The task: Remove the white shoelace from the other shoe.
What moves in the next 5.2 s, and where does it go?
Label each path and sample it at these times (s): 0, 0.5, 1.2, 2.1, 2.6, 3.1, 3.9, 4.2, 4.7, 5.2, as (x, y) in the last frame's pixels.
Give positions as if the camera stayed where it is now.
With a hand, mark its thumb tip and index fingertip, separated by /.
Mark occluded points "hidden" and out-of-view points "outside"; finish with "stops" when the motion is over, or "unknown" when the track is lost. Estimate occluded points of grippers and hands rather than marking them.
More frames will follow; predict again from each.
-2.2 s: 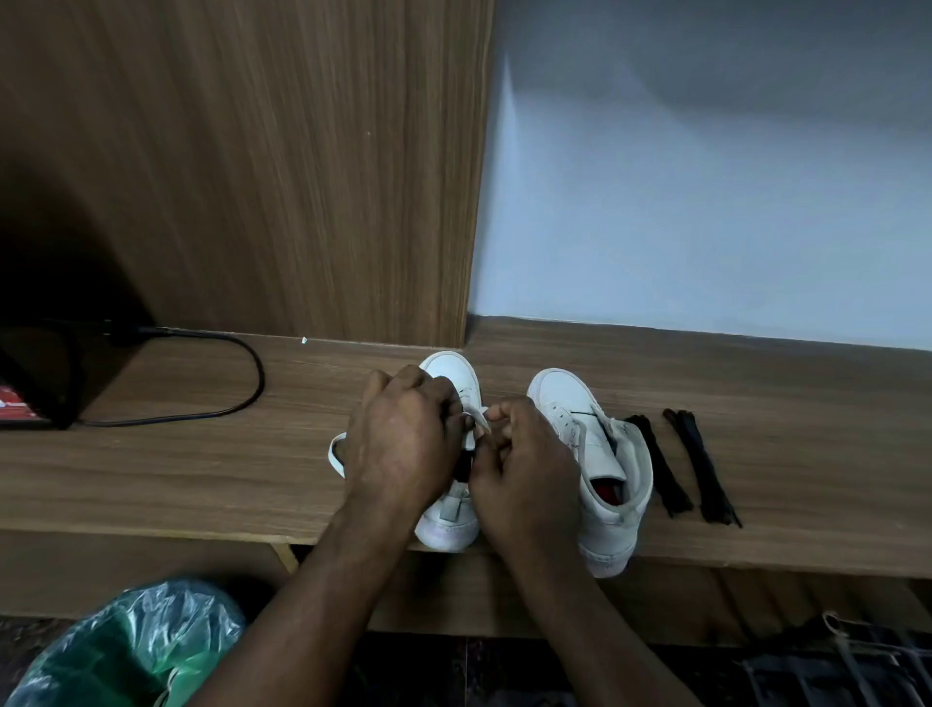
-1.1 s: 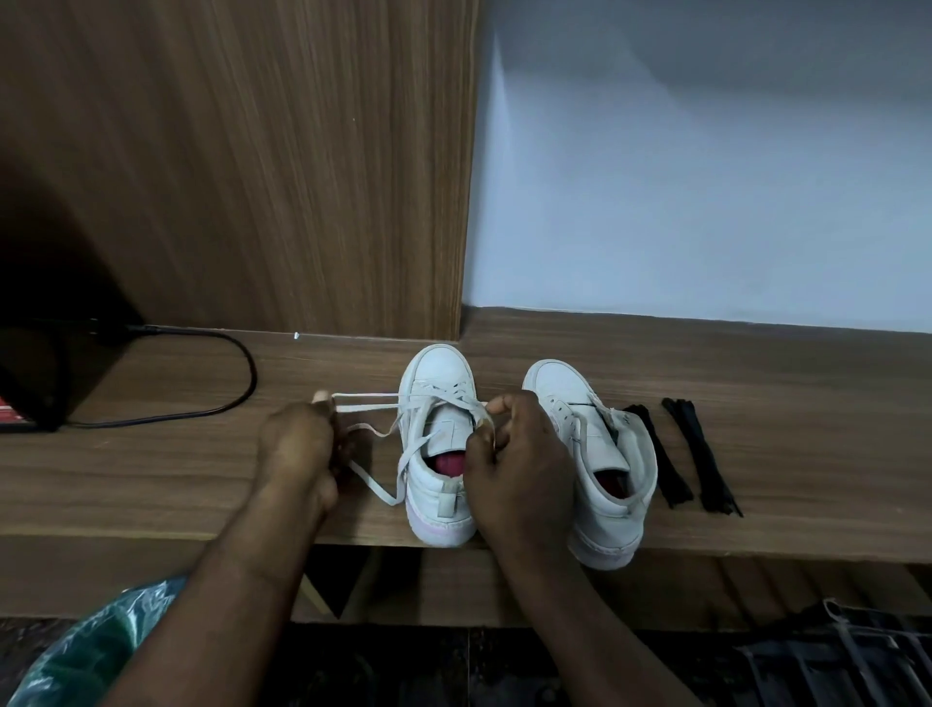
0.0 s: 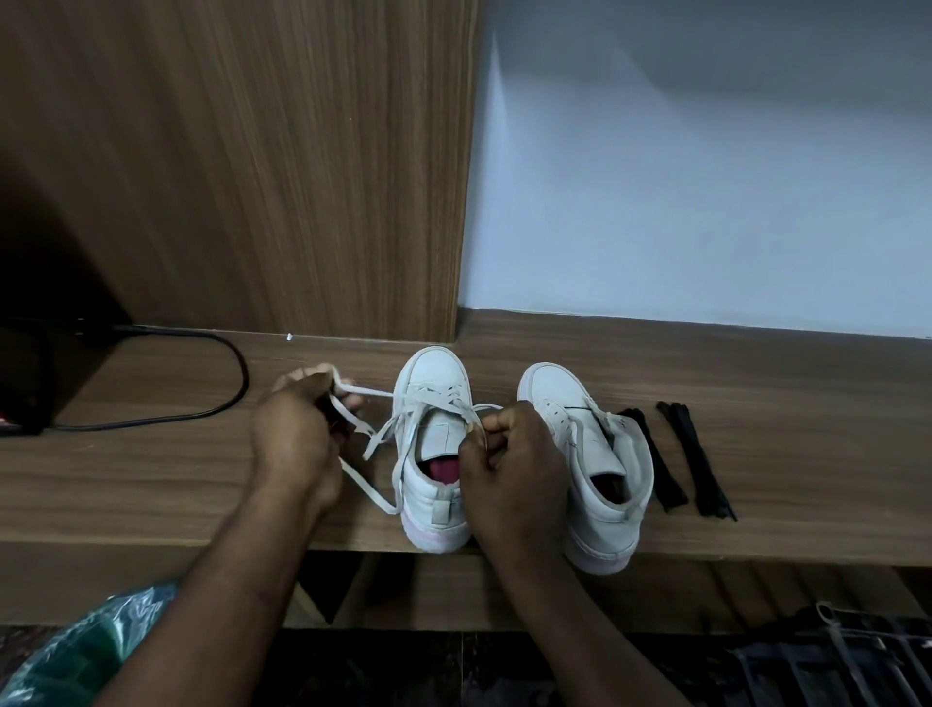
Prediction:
white shoelace: (390, 408) (443, 429) (391, 420) (418, 409) (435, 414) (453, 398) (460, 409) (441, 415) (455, 394) (436, 415)
left hand: (327, 377)/(330, 370) (447, 425)/(455, 408) (353, 407)/(360, 377) (425, 399)/(405, 408) (410, 392)/(403, 405) (410, 392)/(401, 401) (420, 392)/(412, 407) (420, 391)/(418, 404) (411, 390)/(401, 410) (413, 395)/(406, 420)
right hand: (473, 433)/(485, 431) (468, 426)/(485, 427) (483, 429)/(483, 392) (459, 445)/(444, 366) (435, 424)/(436, 402) (495, 398)/(491, 384) (513, 377)/(504, 377) (446, 416)/(437, 408) (500, 373)/(489, 380) (448, 423)/(445, 417)

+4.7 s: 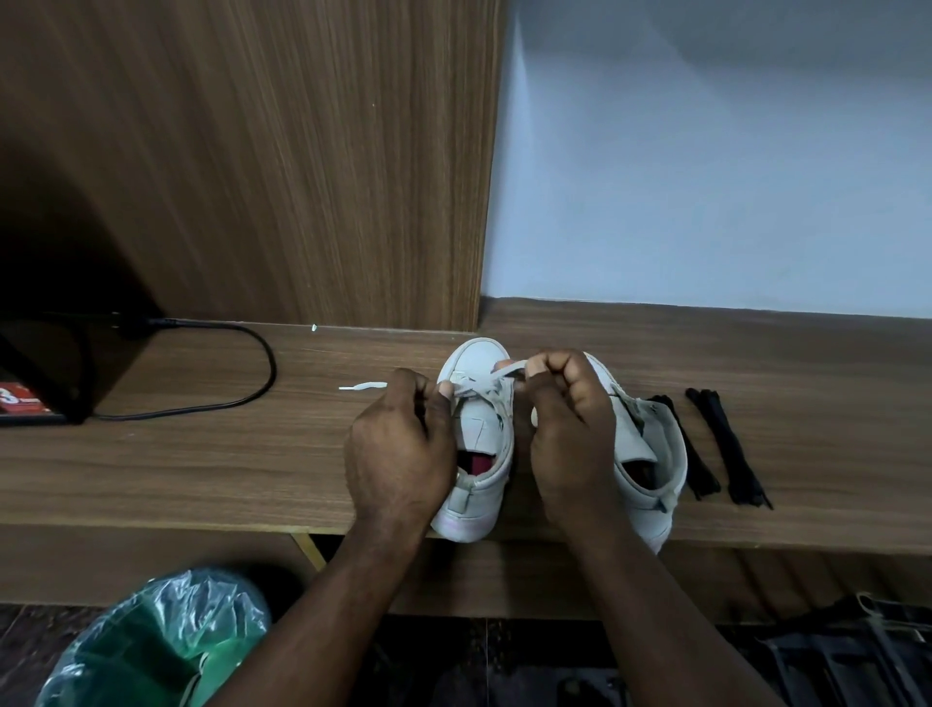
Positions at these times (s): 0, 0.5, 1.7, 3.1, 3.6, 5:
white shoelace: (486, 383) (466, 405) (510, 393) (503, 394) (493, 386) (430, 407)
left hand: (441, 380)/(431, 400) (442, 385)/(436, 409) (444, 389)/(437, 414) (480, 394)/(484, 392) (483, 386)/(498, 383) (412, 356)/(399, 381)
right hand: (532, 361)/(521, 368) (478, 413)/(474, 407) (533, 354)/(529, 357) (527, 402)/(532, 400) (531, 389)/(532, 396) (538, 399)/(538, 400)

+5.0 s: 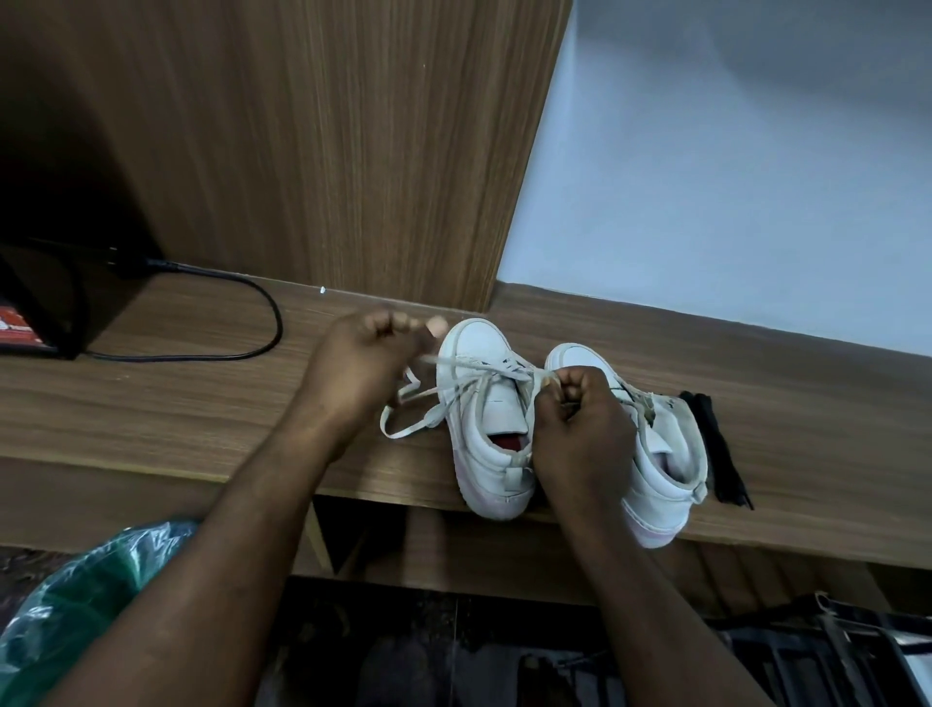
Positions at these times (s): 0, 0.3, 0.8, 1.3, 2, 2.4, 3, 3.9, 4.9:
white shoelace: (451, 379) (446, 376) (450, 387) (438, 391) (479, 375) (420, 394) (500, 375) (519, 377) (499, 378)
left hand: (439, 325)/(422, 350) (403, 305)/(404, 319) (444, 378)/(428, 398) (393, 375)/(382, 379) (468, 368)/(472, 366) (350, 334)/(363, 328) (498, 368)/(473, 382) (474, 358)/(458, 389) (468, 354)/(458, 385)
right hand: (554, 383)/(553, 384) (554, 381)/(555, 384) (552, 380)/(554, 381) (549, 383)/(550, 386) (542, 384)/(546, 383) (547, 386)/(549, 383) (539, 406)/(521, 334) (568, 361)/(569, 359) (490, 378)/(490, 364)

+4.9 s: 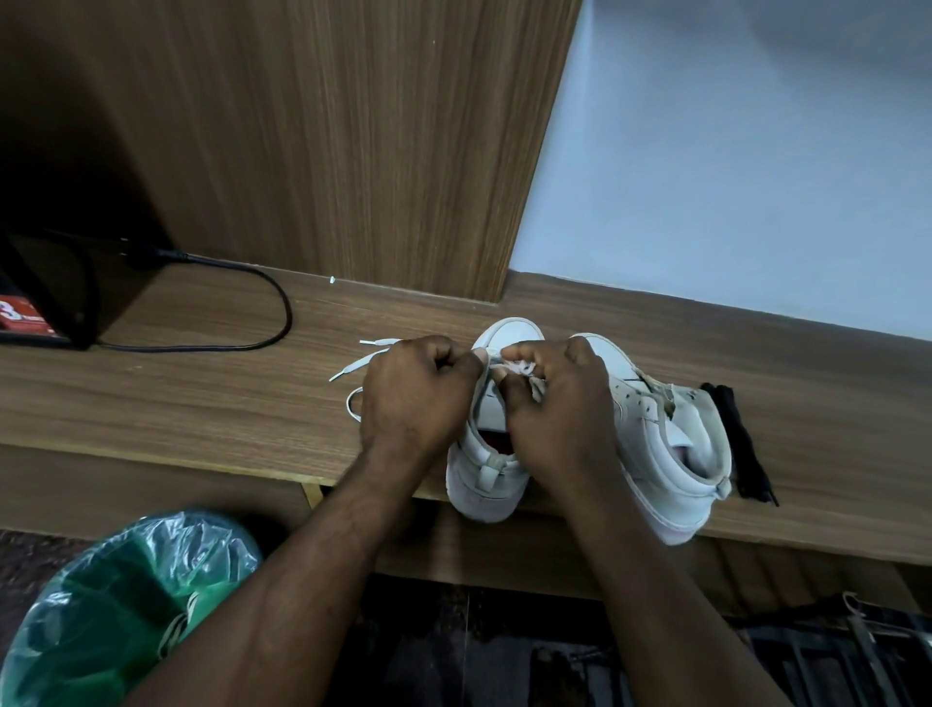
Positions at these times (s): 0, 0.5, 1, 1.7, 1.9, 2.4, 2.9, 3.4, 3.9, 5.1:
white shoelace: (513, 369) (539, 351) (515, 376) (506, 375) (530, 367) (519, 370) (513, 378) (515, 365) (511, 362) (481, 339)
left hand: (480, 344)/(470, 377) (483, 345)/(474, 378) (481, 344)/(478, 377) (475, 344)/(466, 378) (473, 343)/(463, 379) (469, 353)/(469, 353) (500, 370)/(511, 363) (494, 355)/(507, 337) (490, 338)/(493, 323) (427, 297)/(440, 306)
right hand: (503, 369)/(504, 355) (600, 330)/(596, 332) (512, 372)/(510, 362) (506, 376)/(509, 366) (583, 329)/(566, 343) (551, 369)/(548, 349) (522, 394)/(534, 376) (549, 380)/(554, 364) stops

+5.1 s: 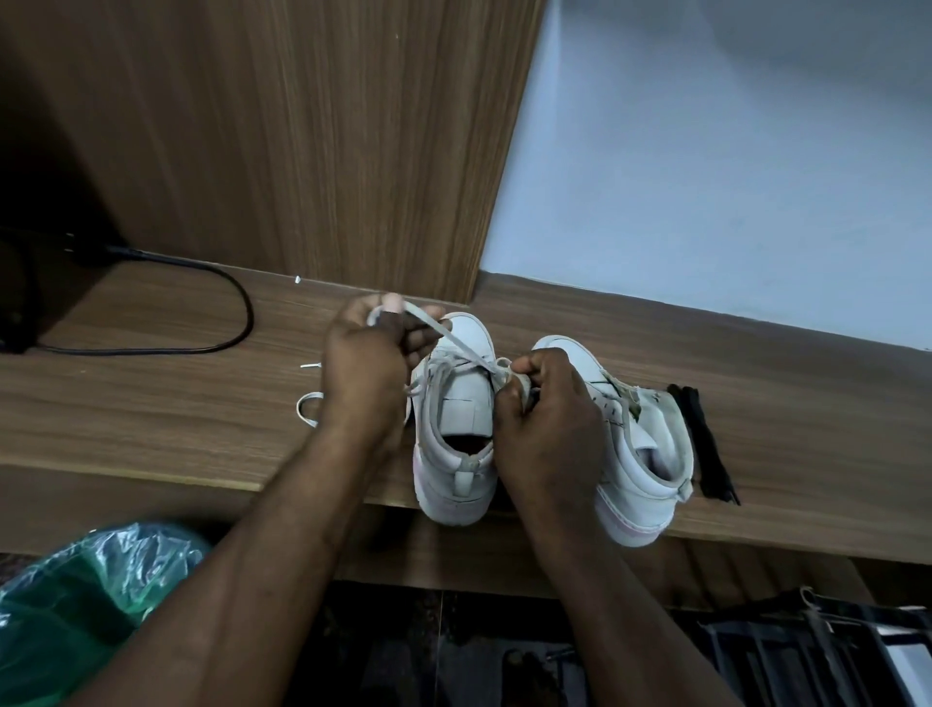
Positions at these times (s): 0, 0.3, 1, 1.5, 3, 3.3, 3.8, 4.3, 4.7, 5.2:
white shoelace: (449, 341) (477, 364) (445, 357) (475, 363) (466, 373) (468, 359) (473, 369) (516, 373) (467, 363) (478, 362)
left hand: (393, 298)/(406, 307) (476, 329)/(472, 337) (397, 322)/(409, 318) (458, 328)/(460, 340) (432, 340)/(424, 365) (435, 343)/(430, 367) (444, 340)/(443, 362) (439, 344)/(438, 358) (440, 339)/(433, 363) (442, 337)/(436, 356)
right hand: (518, 382)/(522, 367) (522, 380)/(526, 365) (517, 380)/(520, 364) (519, 382)/(520, 365) (463, 384)/(463, 359) (493, 360)/(487, 363) (480, 368)/(478, 362) (553, 336)/(552, 333) (483, 360)/(480, 371) (500, 352)/(503, 342)

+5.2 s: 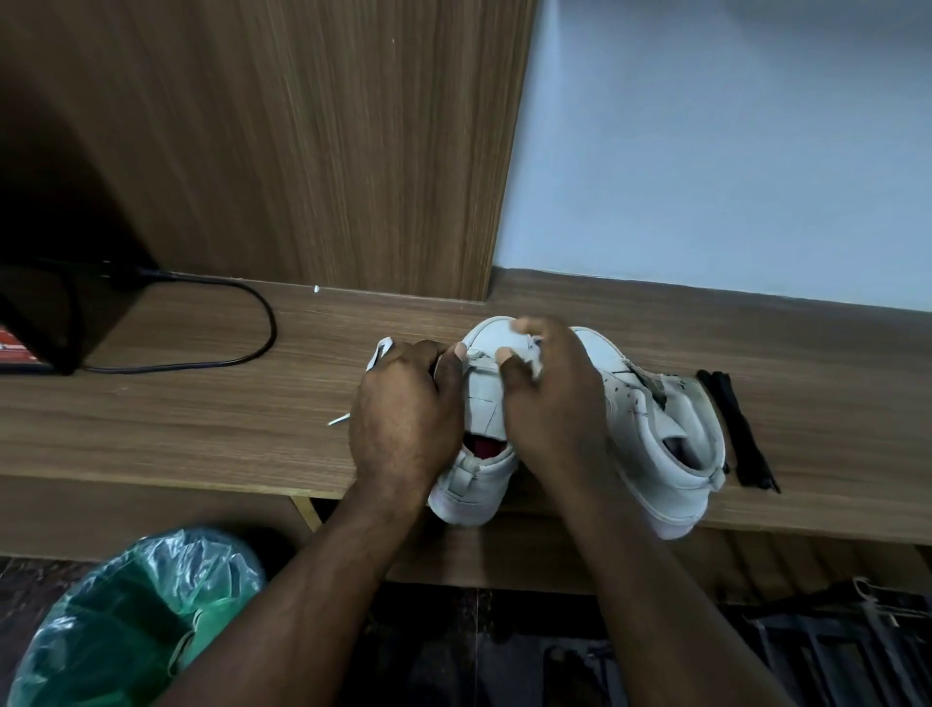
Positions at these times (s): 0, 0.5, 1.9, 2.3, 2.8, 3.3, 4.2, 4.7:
white shoelace: (488, 360) (550, 348) (478, 361) (359, 393) (362, 390) (484, 357) (441, 359) (487, 352)
left hand: (450, 338)/(447, 357) (452, 340)/(450, 362) (448, 361)/(477, 346) (474, 385)/(500, 348) (470, 352)/(478, 350) (464, 345)/(470, 347) (392, 286)/(391, 288) (460, 323)/(469, 334)
right hand: (510, 348)/(512, 338) (586, 324)/(582, 327) (504, 362)/(511, 360) (536, 388)/(534, 359) (533, 373)/(537, 363) (521, 372)/(527, 369) stops

